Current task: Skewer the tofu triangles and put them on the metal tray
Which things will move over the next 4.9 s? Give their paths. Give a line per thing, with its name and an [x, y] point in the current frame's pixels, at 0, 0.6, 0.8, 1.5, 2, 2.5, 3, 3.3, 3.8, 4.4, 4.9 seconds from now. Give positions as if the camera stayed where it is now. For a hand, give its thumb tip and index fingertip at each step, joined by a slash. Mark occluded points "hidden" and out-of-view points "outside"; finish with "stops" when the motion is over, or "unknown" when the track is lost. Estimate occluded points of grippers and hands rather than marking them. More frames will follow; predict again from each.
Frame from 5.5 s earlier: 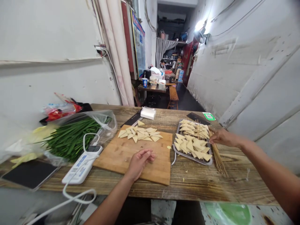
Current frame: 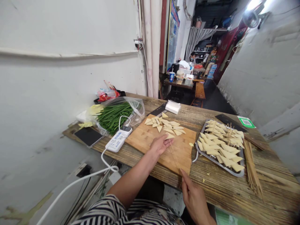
bamboo skewer: [176, 161] [175, 158] [175, 157] [175, 157] [175, 155] [176, 154] [179, 154] [180, 152] [181, 150] [178, 155] [177, 157]
tofu triangle: [170, 136] [171, 137] [171, 137] [171, 139] [172, 140] [174, 141] [179, 147] [181, 148] [180, 147] [178, 154] [177, 157]
left hand: [168, 135]/[168, 135] [169, 136]/[168, 136] [170, 137]/[168, 137] [171, 136]/[170, 136] [171, 136]/[170, 137] [174, 138]/[172, 139] [179, 143]/[177, 144] [180, 143]/[180, 145] [164, 130]/[160, 127] [164, 133]/[165, 130] [167, 133]/[167, 131]
right hand: [183, 180]/[180, 169] [183, 179]/[180, 168] [181, 178]/[179, 168] [180, 178]/[179, 166] [179, 176]/[178, 164] [179, 172]/[178, 161] [181, 168]/[177, 160] [182, 164]/[178, 155] [184, 165]/[179, 157] [183, 173]/[178, 163] [183, 177]/[178, 167]

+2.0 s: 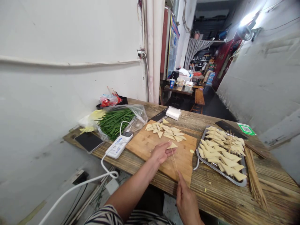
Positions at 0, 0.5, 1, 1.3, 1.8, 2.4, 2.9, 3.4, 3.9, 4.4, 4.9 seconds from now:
bamboo skewer: [175, 162] [177, 161] [180, 161] [180, 159] [182, 157] [179, 162] stops
tofu triangle: [172, 146] [175, 148] [180, 154] [181, 155] [181, 154] [178, 161] [177, 164] stops
tofu triangle: hidden hidden hidden hidden hidden [166, 139] [168, 139] [170, 141] [171, 142] [174, 145] [175, 146]
left hand: [172, 143]/[171, 143] [174, 144]/[173, 145] [179, 150]/[178, 151] [181, 150]/[180, 152] [164, 136]/[161, 133] [164, 139]/[165, 136] [168, 139]/[167, 137] [168, 140]/[169, 140] [169, 141]/[170, 141] [173, 144]/[174, 145] [173, 143]/[175, 144]
right hand: [180, 184]/[178, 172] [180, 180]/[178, 168] [182, 176]/[178, 167] [183, 172]/[179, 162] [185, 173]/[180, 165] [184, 182]/[179, 171] [184, 185]/[179, 175] [184, 185]/[179, 175] [184, 186]/[179, 175] stops

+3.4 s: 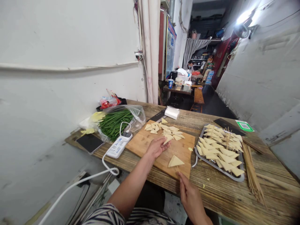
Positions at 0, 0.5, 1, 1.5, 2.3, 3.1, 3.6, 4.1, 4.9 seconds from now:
bamboo skewer: [176, 162] [176, 163] [177, 163] [178, 161] [182, 157] [183, 160] stops
tofu triangle: [176, 162] [176, 163] [177, 163] [178, 162] [182, 157] [183, 160] stops
tofu triangle: [168, 139] [169, 141] [172, 143] [173, 144] [179, 149] [181, 151] stops
tofu triangle: hidden hidden hidden hidden hidden hidden [164, 136] [163, 140] [160, 146]
left hand: [167, 138]/[168, 138] [168, 139]/[168, 139] [171, 142]/[172, 143] [171, 141]/[173, 142] [173, 141]/[175, 142] [171, 137]/[162, 127] [167, 140]/[164, 136] [163, 143]/[165, 137] [163, 146]/[162, 142]
right hand: [182, 181]/[177, 172] [182, 182]/[178, 172] [184, 183]/[179, 173] [184, 183]/[179, 172] [187, 177]/[182, 167] [188, 179]/[183, 170] [189, 180]/[184, 171] [188, 180]/[183, 170] [189, 182]/[184, 173]

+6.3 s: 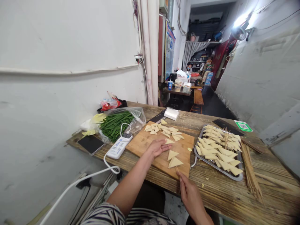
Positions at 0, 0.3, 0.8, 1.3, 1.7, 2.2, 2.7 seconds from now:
bamboo skewer: [174, 161] [174, 160] [175, 159] [175, 158] [175, 157] [178, 158] [224, 163]
tofu triangle: [175, 162] [175, 162] [175, 161] [176, 161] [176, 160] [178, 160] [227, 166]
tofu triangle: [172, 155] [172, 154] [173, 153] [173, 153] [174, 152] [177, 152] [221, 159]
tofu triangle: [169, 142] [169, 141] [170, 142] [171, 143] [172, 143] [175, 144] [214, 153]
right hand: [181, 180]/[176, 172] [181, 179]/[176, 171] [181, 179]/[176, 170] [181, 179]/[177, 171] [181, 178]/[176, 170] [185, 179]/[180, 171] [235, 175]/[226, 174]

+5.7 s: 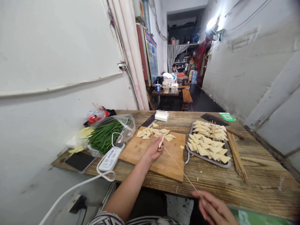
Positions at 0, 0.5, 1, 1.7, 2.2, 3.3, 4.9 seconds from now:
bamboo skewer: [182, 171] [175, 164] [176, 162] [174, 162] [174, 162] [173, 163] [176, 153]
tofu triangle: [161, 142] [161, 144] [161, 143] [161, 144] [161, 145] [163, 147] [175, 150]
left hand: [163, 136]/[163, 140] [160, 142]/[160, 138] [159, 142]/[160, 138] [160, 142]/[161, 141] [161, 142]/[161, 142] [163, 144]/[164, 145] [167, 137]/[170, 141]
right hand: [202, 198]/[193, 196] [190, 184]/[185, 179] [190, 184]/[186, 182] [188, 183]/[182, 173] [188, 183]/[182, 172] [183, 182]/[179, 173] [181, 166]/[177, 163]

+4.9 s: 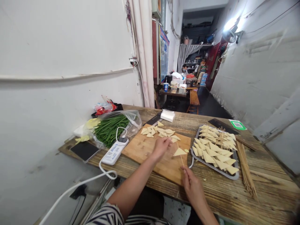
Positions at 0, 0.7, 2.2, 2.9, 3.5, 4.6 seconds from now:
bamboo skewer: [181, 156] [186, 158] [174, 163] [175, 163] stops
tofu triangle: [180, 153] [186, 158] [173, 163] [175, 163] stops
right hand: [185, 171]/[180, 167] [191, 180]/[185, 174] [182, 184]/[177, 178] stops

